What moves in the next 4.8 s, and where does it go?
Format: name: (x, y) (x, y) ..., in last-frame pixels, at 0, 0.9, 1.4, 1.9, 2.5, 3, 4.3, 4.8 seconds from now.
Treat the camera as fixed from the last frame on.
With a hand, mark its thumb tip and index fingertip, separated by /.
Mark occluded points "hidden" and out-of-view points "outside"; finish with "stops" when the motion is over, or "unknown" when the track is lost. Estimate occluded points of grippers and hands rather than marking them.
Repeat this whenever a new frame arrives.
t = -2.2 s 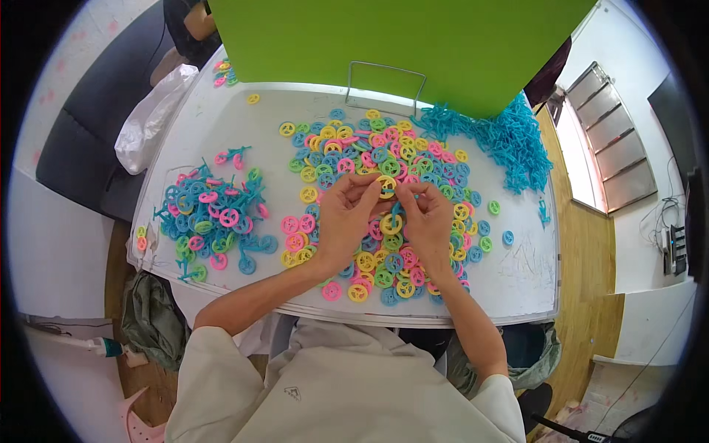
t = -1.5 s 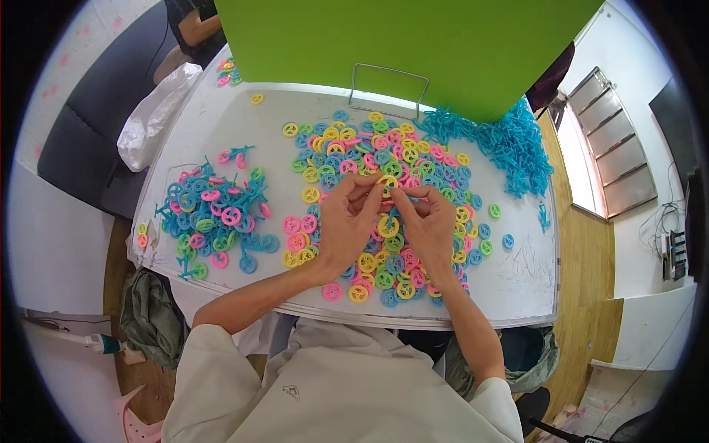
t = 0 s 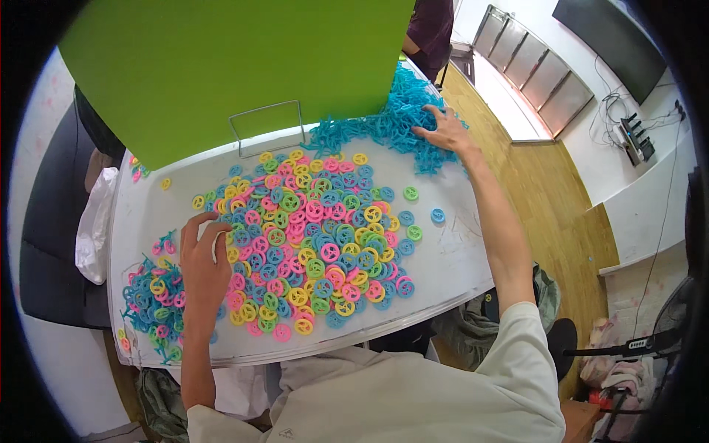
teal plastic stem: hidden hidden hidden hidden hidden (343, 179) (321, 190) (326, 187)
left hand: (218, 237)/(224, 230) (250, 243)/(250, 233) (239, 245)/(235, 227) (248, 246)/(247, 225) (258, 243)/(250, 230) (241, 228)/(234, 215) (125, 331)/(114, 322) (153, 313)/(143, 299)
right hand: (414, 131)/(426, 108) (436, 220)/(444, 207) (427, 213)/(430, 199) (438, 181)/(440, 175) (333, 187)/(333, 183) (327, 182)/(325, 183) (315, 200)/(315, 192) (321, 201)/(321, 191)

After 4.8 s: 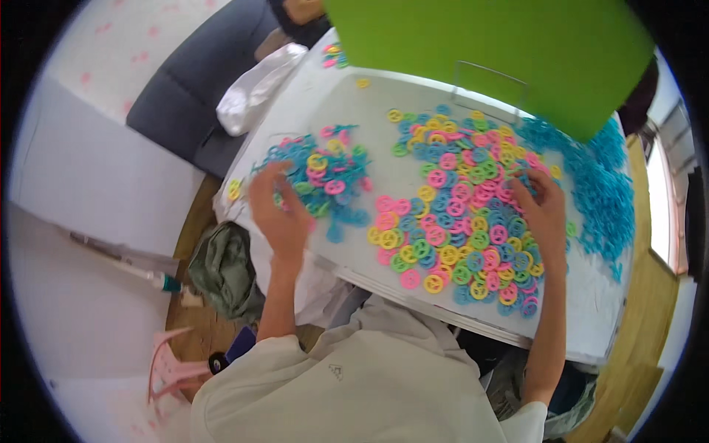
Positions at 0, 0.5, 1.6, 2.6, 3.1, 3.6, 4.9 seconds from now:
teal plastic stem: (521, 174) (520, 176) (516, 174) (507, 182) (499, 187) (495, 184) (492, 188)
left hand: (288, 186)/(286, 169) (244, 188)/(238, 191) (246, 252)/(237, 243) (483, 178)/(481, 173) (474, 181)/(473, 175) (471, 172)/(477, 160) (477, 179)/(484, 172)
right hand: (511, 183)/(513, 174) (515, 180)/(514, 169) (514, 178)/(513, 168) (496, 186)/(496, 177) (488, 192)/(490, 182) (488, 194)/(499, 166) (491, 194)/(494, 189)

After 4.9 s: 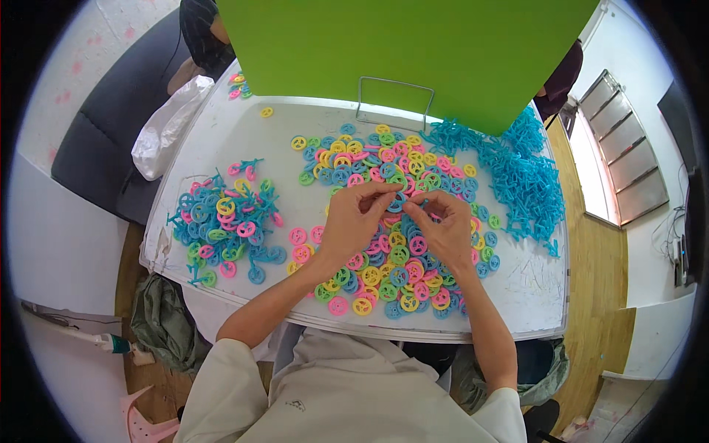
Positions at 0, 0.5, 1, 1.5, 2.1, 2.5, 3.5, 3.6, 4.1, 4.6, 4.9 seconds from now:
teal plastic stem: (408, 202) (401, 205) (408, 211) (418, 198) (410, 204) (411, 202) (414, 194) (375, 185) hidden hidden hidden
blue plastic wheel: hidden hidden hidden (380, 196) (382, 202) (383, 202) (387, 197) (366, 184) hidden hidden hidden
left hand: (390, 196)/(398, 187) (386, 196)/(392, 188) (375, 204)/(375, 194) (382, 193)/(376, 192) (375, 197)/(377, 195) (377, 198)/(383, 194) (386, 197)/(394, 187) (368, 187)/(376, 175) (250, 177)/(249, 168) (266, 217)/(265, 204) (260, 212)/(262, 206)
right hand: (407, 208)/(410, 202) (402, 211)/(407, 206) (413, 218)/(406, 202) (413, 205)/(413, 199) (406, 213)/(409, 206) (404, 209)/(406, 208) (407, 201)/(415, 203) (405, 202)/(408, 201) (458, 177)/(454, 173) (446, 184)/(443, 180) (446, 182)/(443, 178)

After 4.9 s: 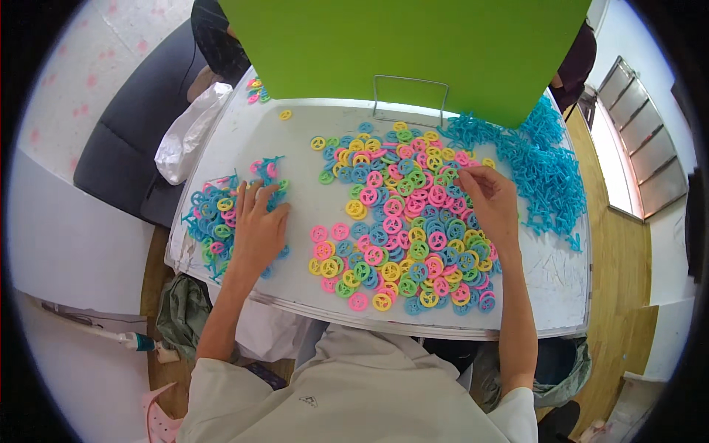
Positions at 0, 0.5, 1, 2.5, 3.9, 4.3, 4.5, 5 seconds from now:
teal plastic stem: hidden hidden (548, 210) (441, 192) (439, 193) (441, 193) (439, 193) (442, 186)
blue plastic wheel: hidden hidden (359, 171) (412, 185) (428, 191) (433, 189) (429, 189) (421, 184)
left hand: (282, 211)/(284, 204) (330, 177)/(335, 163) (350, 166)/(359, 157) (413, 182)/(420, 182) (416, 194)/(427, 175) (419, 194)/(429, 173) (416, 194)/(424, 174) (410, 185)/(420, 174)
right hand: (464, 175)/(461, 172) (551, 193)/(558, 184) (545, 212)/(552, 206) (441, 199)/(440, 190) (446, 188)/(440, 195) (449, 189)/(444, 189) (443, 186)/(438, 191) (439, 191)/(439, 193)

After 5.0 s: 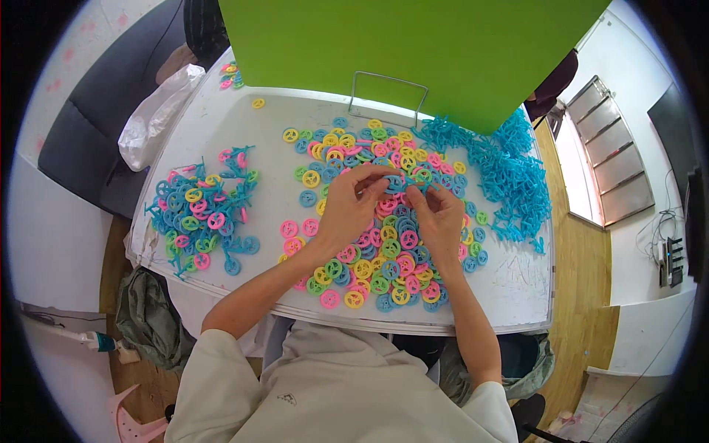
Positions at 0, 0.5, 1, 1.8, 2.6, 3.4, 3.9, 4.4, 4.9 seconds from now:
teal plastic stem: (415, 187) (414, 180) (443, 186) (404, 196) (408, 194) (401, 190) hidden hidden hidden
blue plastic wheel: hidden hidden (335, 170) (380, 191) (384, 191) (391, 182) hidden hidden hidden
left hand: (385, 184)/(394, 174) (391, 194)/(394, 182) (332, 172)/(329, 160) (384, 190)/(378, 187) (386, 187)/(385, 178) (384, 185)/(387, 177) (262, 131)/(269, 129) (304, 178)/(304, 171) (318, 190)/(315, 179)
right hand: (412, 191)/(411, 193) (420, 185)/(419, 171) (432, 182)/(424, 173) (396, 203)/(397, 195) (401, 196)/(402, 184) (401, 196)/(406, 190) (467, 198)/(469, 185) (505, 228)/(517, 221) (527, 194)/(520, 195)

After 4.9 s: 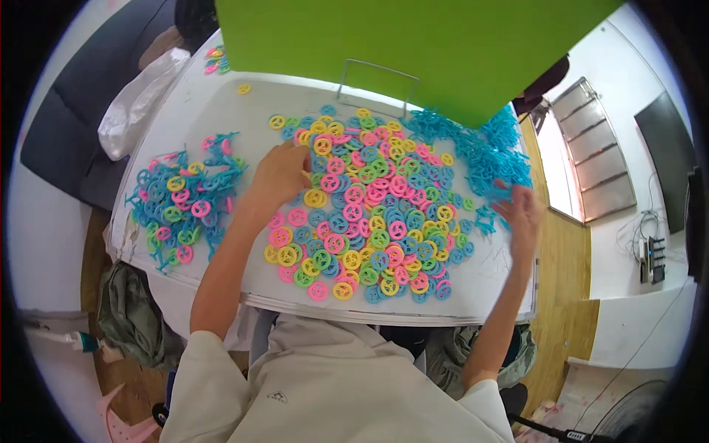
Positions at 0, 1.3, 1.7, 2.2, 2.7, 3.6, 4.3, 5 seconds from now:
yellow plastic wheel: hidden (371, 176) (376, 183) (376, 184) (375, 188) (384, 182) stops
left hand: (306, 179)/(303, 167) (377, 172)/(379, 173) (379, 178)/(379, 178) (382, 183)/(379, 181) (378, 188)/(373, 185) (379, 178)/(386, 171) (380, 181)/(388, 174) (378, 187)/(386, 178)
right hand: (516, 188)/(508, 189) (399, 193)/(402, 174) (394, 196)/(400, 167) (390, 198)/(392, 180) (385, 201)/(386, 192) (392, 197)/(393, 182) (393, 196)/(398, 189) (386, 198)/(394, 198)

